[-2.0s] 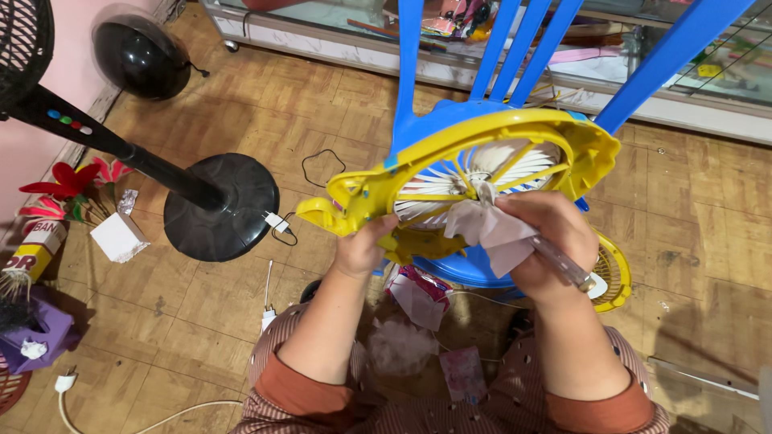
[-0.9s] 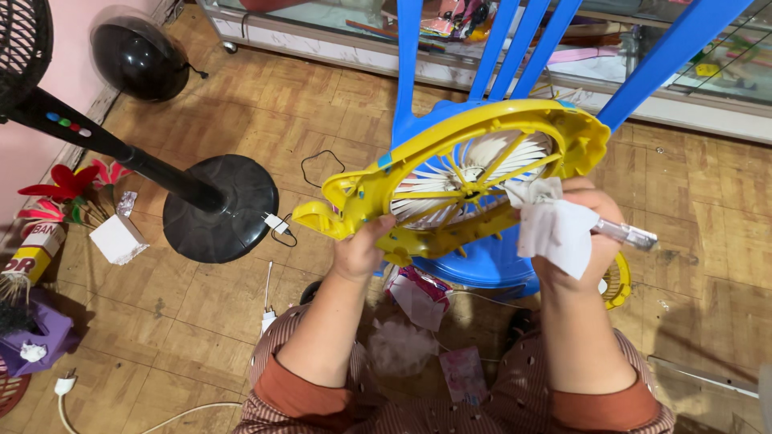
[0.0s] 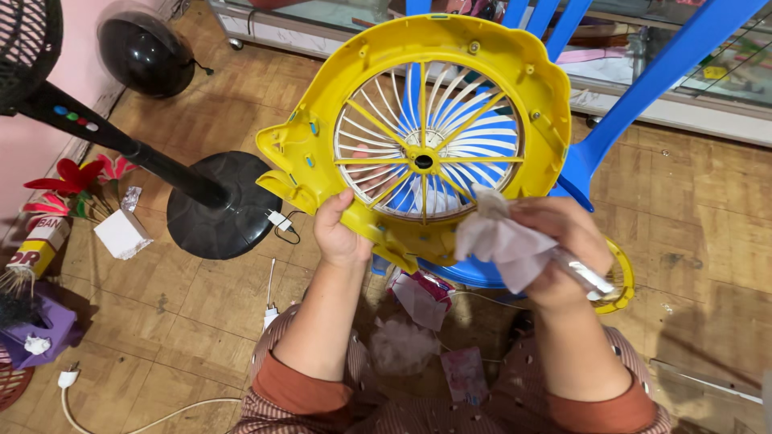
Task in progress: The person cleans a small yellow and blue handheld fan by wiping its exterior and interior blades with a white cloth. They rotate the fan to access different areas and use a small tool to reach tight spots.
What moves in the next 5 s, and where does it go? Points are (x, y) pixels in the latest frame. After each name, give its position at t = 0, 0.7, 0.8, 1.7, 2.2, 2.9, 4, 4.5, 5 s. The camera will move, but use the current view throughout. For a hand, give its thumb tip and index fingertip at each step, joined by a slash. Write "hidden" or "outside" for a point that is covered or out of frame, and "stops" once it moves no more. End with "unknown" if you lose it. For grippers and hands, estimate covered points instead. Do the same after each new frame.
yellow fan housing with white grille: (422, 154) (444, 148) (451, 149) (471, 153) (463, 149) (335, 118) (360, 120) (446, 164) (482, 161)
white cloth wipe: (501, 239) (473, 221) (463, 224) (477, 219) (479, 222) (478, 192) (530, 182) (517, 189) (492, 185)
clear-handled screwdriver: (572, 268) (529, 235) (520, 247) (529, 240) (531, 240) (518, 187) (580, 180) (574, 191) (563, 196)
left hand: (346, 194)/(350, 150) (379, 199)/(378, 167) (388, 202)/(390, 172) (419, 223)/(408, 198) (418, 223)/(404, 194) (317, 181)/(305, 158) (319, 181)/(308, 150) (407, 165)/(420, 151) (451, 196)/(437, 162)
right hand: (521, 235)/(527, 220) (465, 216)/(487, 199) (464, 213)/(481, 198) (480, 210)/(489, 196) (477, 213)/(490, 201) (479, 197)/(474, 196) (535, 177)/(526, 167) (536, 188)/(524, 166) (532, 186)/(499, 168)

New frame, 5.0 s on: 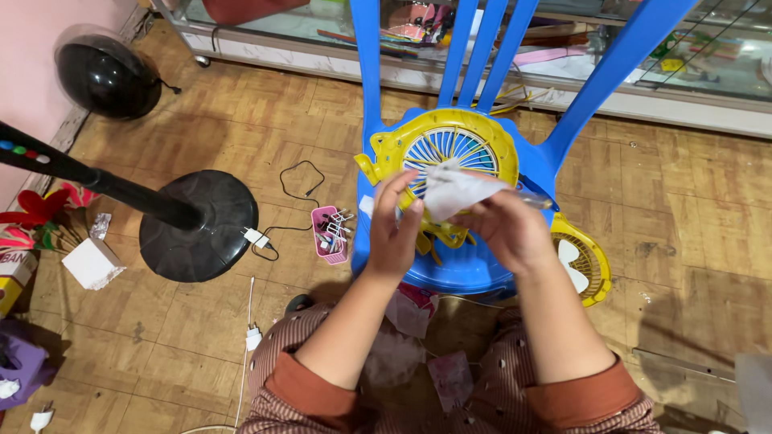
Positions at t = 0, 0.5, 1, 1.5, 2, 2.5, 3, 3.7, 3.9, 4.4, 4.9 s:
white cloth wipe: (458, 190) (419, 196) (437, 198) (431, 226) (438, 228) (412, 230) (412, 235) (400, 247) (399, 233) (389, 272) (393, 261)
clear-handled screwdriver: (525, 197) (565, 192) (508, 189) (481, 193) (493, 188) (525, 174) (467, 206) (433, 229) (431, 221) (464, 198) (427, 216)
left hand: (420, 204)/(403, 172) (406, 194)/(395, 173) (406, 202)/(392, 174) (427, 224)/(433, 194) (413, 212)/(420, 218) (411, 204)/(415, 204) (413, 230)/(415, 224) (403, 226)/(406, 221) (400, 211)/(401, 212) (404, 250)/(410, 243) (399, 250)/(404, 245)
right hand: (494, 189)/(463, 173) (530, 180)/(525, 161) (473, 179)/(472, 177) (451, 197)/(447, 199) (461, 191)/(460, 195) (508, 168)/(492, 169) (461, 205)/(470, 197) (434, 239)/(424, 229) (436, 231)/(427, 222) (437, 237)/(419, 232) (439, 226)/(424, 215)

